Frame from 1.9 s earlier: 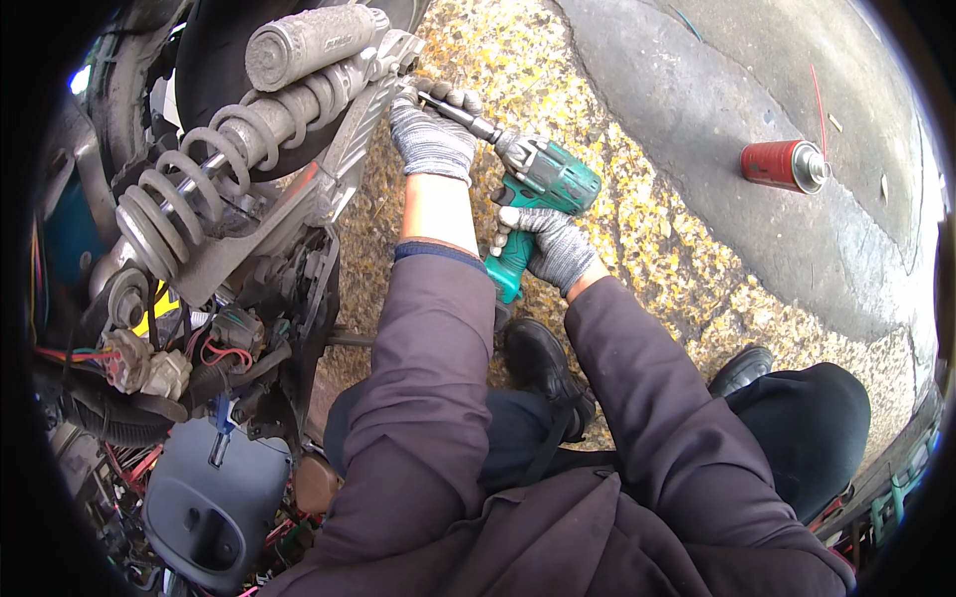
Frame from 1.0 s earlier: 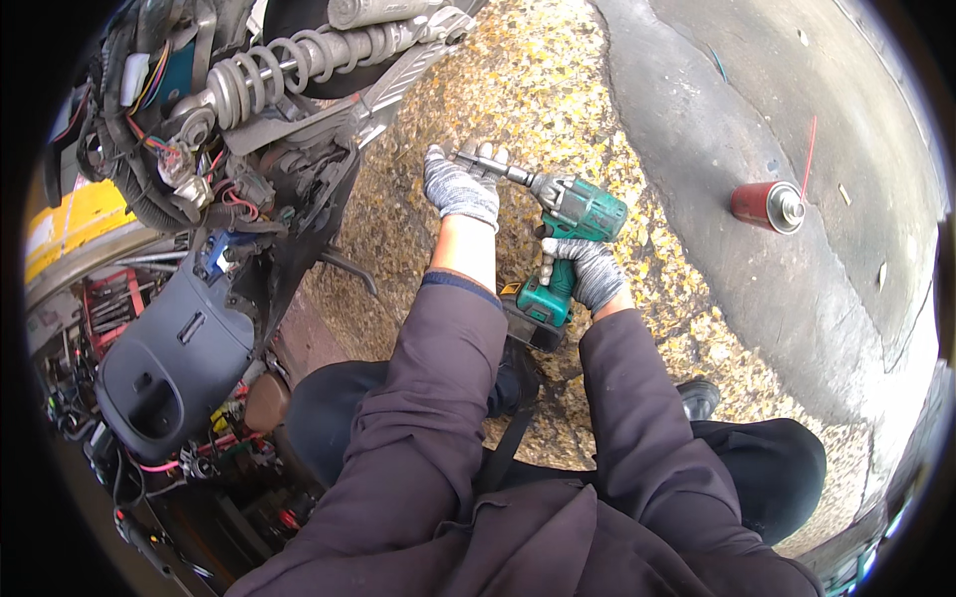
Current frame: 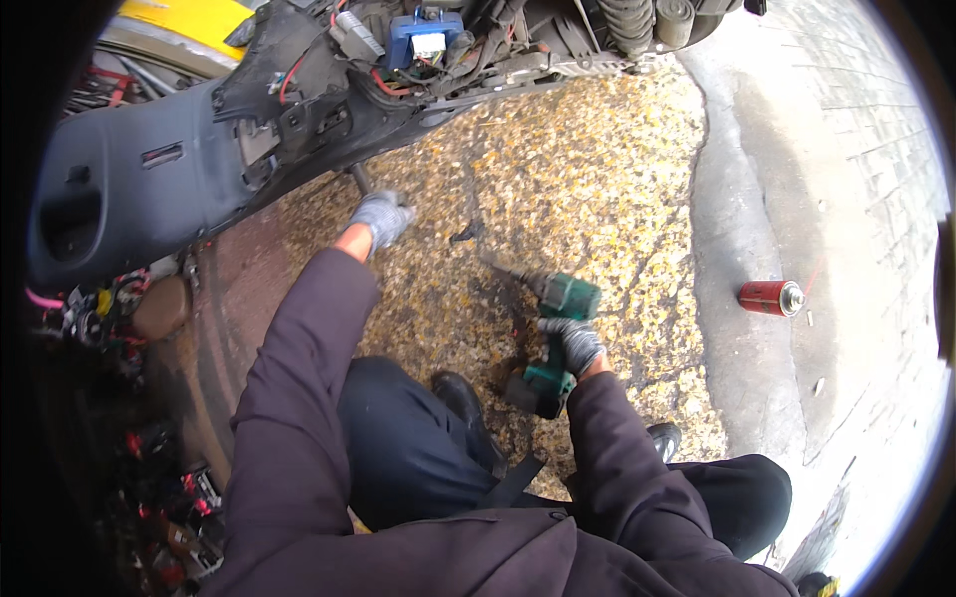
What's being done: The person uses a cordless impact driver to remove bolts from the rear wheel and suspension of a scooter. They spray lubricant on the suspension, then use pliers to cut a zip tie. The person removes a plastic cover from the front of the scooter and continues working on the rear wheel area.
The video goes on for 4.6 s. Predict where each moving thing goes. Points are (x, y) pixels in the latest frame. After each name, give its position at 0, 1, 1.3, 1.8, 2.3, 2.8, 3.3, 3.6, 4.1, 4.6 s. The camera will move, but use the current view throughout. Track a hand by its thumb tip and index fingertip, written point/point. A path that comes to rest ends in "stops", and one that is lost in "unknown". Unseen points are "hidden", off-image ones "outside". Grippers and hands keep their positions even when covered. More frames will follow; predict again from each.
green cordless impact driver: (560, 310) (525, 340) stops
red spray can: (769, 298) (769, 298) (769, 298) (769, 295) (761, 275) (654, 222) (513, 263) (363, 275) (315, 295) (330, 301)
left hand: (410, 212)/(401, 211) (347, 250)/(348, 254) (361, 267)/(364, 273) (369, 272)/(370, 276) (373, 270)/(374, 272) (308, 216)/(317, 198) (450, 321)/(437, 284) (401, 303)/(388, 257) (330, 290)/(308, 287) (355, 311)/(351, 314)
right hand: (539, 323)/(543, 322) (552, 341)/(561, 342) (751, 289)/(760, 310) (779, 279)/(795, 282) (757, 264)/(786, 265) (645, 206)/(683, 164) (506, 284)/(506, 222) (366, 310)/(379, 231) (568, 318)/(557, 263) (640, 366)/(638, 308)

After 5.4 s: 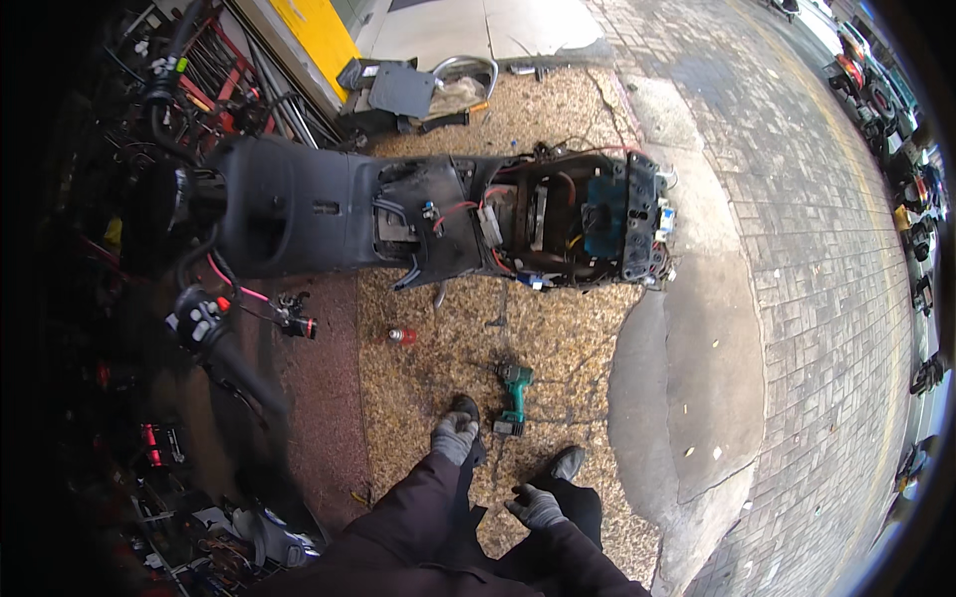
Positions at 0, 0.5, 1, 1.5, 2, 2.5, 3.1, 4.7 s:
left hand: (470, 425)/(467, 418) (410, 470)/(411, 469) (278, 477)/(279, 470) (248, 481)/(247, 481) (206, 427)/(207, 427) (163, 331)/(162, 331) (139, 161)/(139, 158) (131, 250)/(129, 238)
right hand: (510, 502)/(519, 490) (624, 503)/(644, 489) (353, 481)/(368, 472) (243, 400)/(253, 392) (195, 324)/(207, 309) (227, 291)/(244, 282) (194, 226)/(210, 221) (131, 309)/(144, 306)

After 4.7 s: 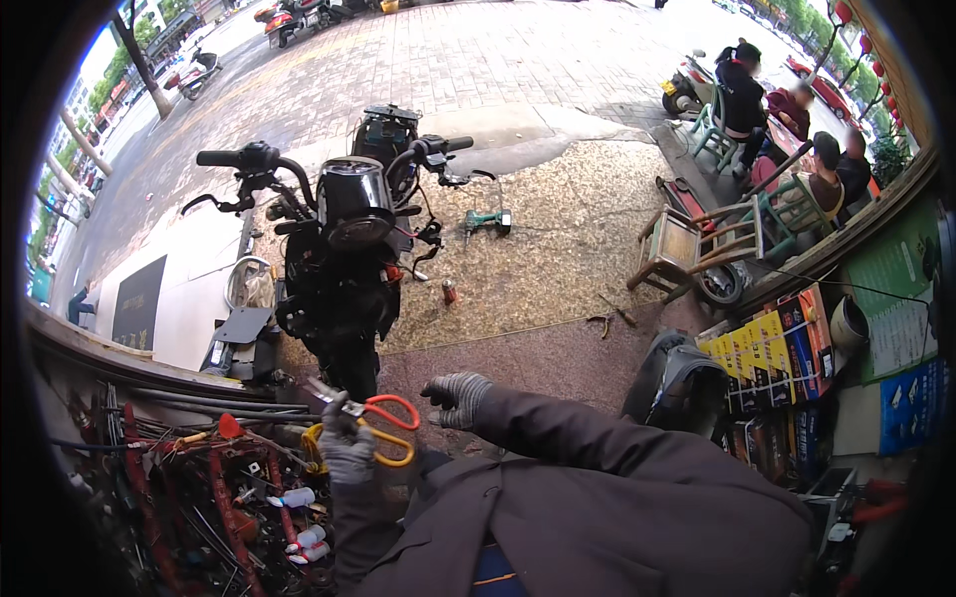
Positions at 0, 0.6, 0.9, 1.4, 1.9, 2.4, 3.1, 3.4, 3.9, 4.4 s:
scissors with red and yellow handles: (366, 418) (584, 273) (579, 237) (533, 139) (489, 146) (443, 182) (417, 191) stops
left hand: (349, 435)/(331, 403) (581, 257)/(587, 242) (562, 212)/(560, 207) (531, 150)/(524, 150) (484, 158)/(478, 159) (468, 174)/(461, 175) (460, 176)/(452, 175) stops
right hand: (434, 419)/(427, 393) (591, 263)/(578, 267) (577, 231)/(573, 233) (531, 140)/(533, 137) (489, 143)/(493, 145) (444, 182)/(443, 181) (420, 189)/(418, 190) (419, 189)/(418, 190) (416, 184)/(413, 184) (416, 186)/(412, 184)

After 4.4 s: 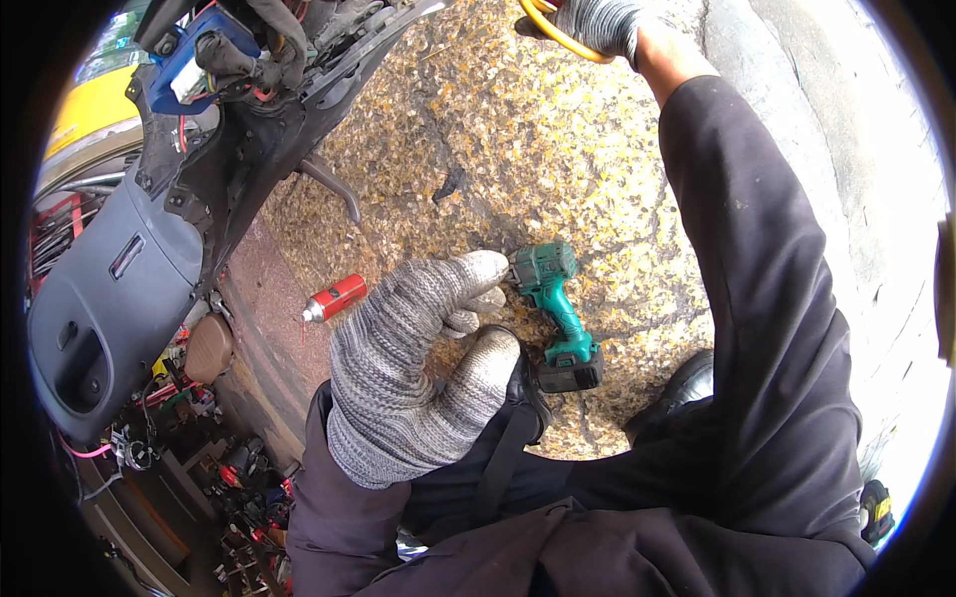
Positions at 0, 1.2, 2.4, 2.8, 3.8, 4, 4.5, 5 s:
scissors with red and yellow handles: (544, 18) (511, 107) (622, 148) (593, 123) (417, 212) (393, 245) (325, 280) (347, 323)
left hand: (489, 348)/(487, 264) (484, 264)/(471, 210) outside (481, 64)/(492, 70) (368, 212)/(371, 207) (347, 210)/(367, 194) (303, 256)/(303, 253) (323, 315)/(319, 311)
right hand: (522, 20)/outside (508, 101)/(515, 96) (633, 147)/(640, 147) (604, 126)/(611, 122) (416, 226)/(417, 192) (400, 275)/(388, 214) (401, 256)/(395, 206) (458, 242)/(464, 210)

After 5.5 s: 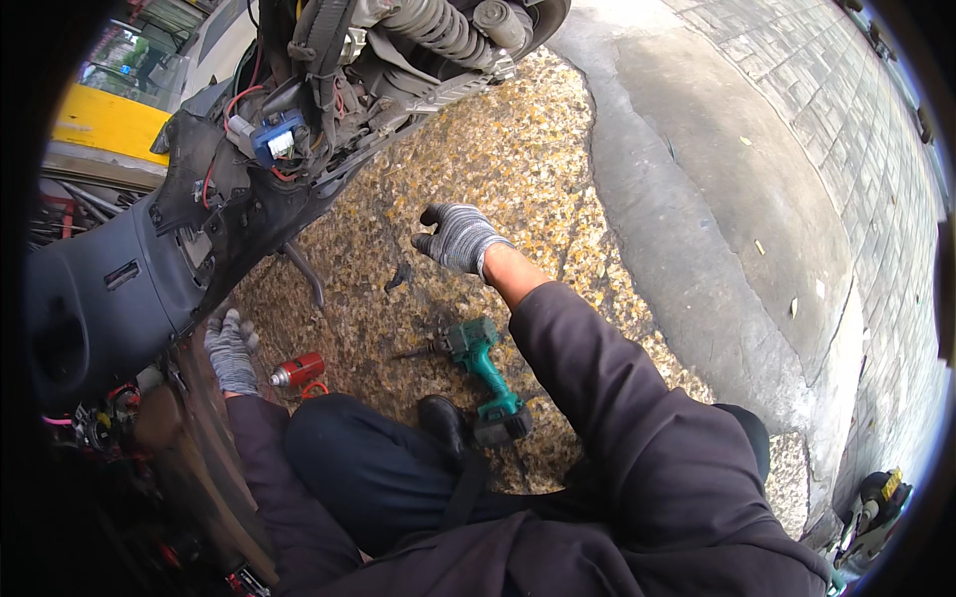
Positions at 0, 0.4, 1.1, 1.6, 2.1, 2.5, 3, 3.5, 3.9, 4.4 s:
left hand: (230, 309)/(228, 304) (457, 298)/(445, 271) (524, 357)/(507, 343) (451, 378)/(447, 369) outside outside outside (204, 561)/(205, 561) (148, 494)/(148, 493) (123, 485)/(123, 484)
right hand: (417, 241)/(428, 221) (413, 221)/(421, 206) (412, 259)/(417, 244) (514, 395)/(521, 381) outside outside (168, 554)/(174, 542) (120, 476)/(127, 462) (105, 433)/(111, 432) (119, 425)/(127, 420)

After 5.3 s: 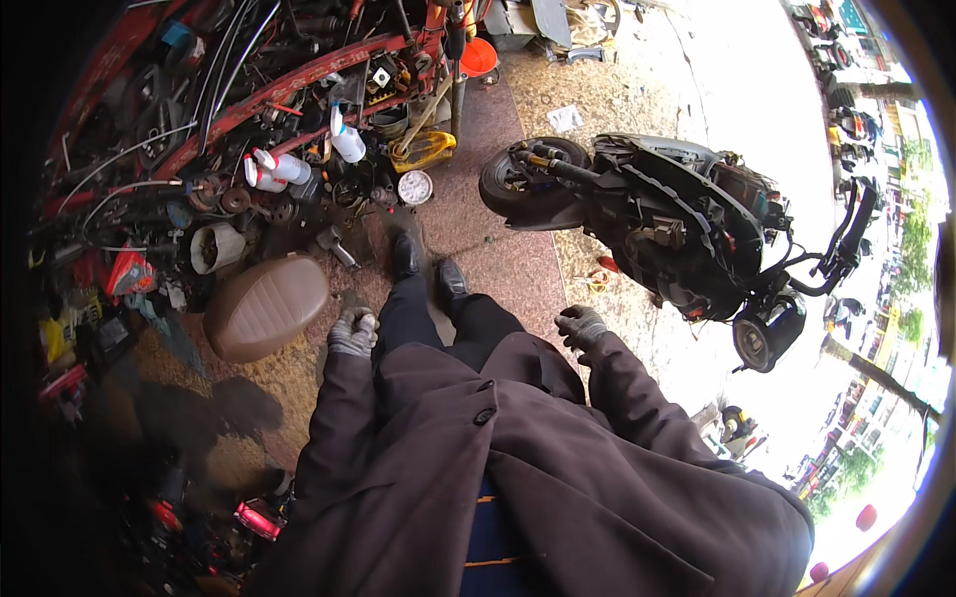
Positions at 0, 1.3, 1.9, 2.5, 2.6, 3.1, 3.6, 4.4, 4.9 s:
left hand: (371, 316)/(366, 311) (496, 261)/(495, 262) (486, 254)/(484, 256) (489, 250)/(489, 252) (489, 250)/(489, 252) (486, 249)/(485, 252) (490, 243)/(488, 246) (494, 262)/(486, 269) (498, 263)/(492, 272)
right hand: (555, 318)/(557, 320) (499, 272)/(497, 270) (489, 263)/(489, 261) (482, 267)/(481, 268) (477, 270)/(475, 271) (476, 266)/(475, 267) (472, 269)/(474, 264) (476, 280)/(475, 275) (481, 276)/(480, 269)

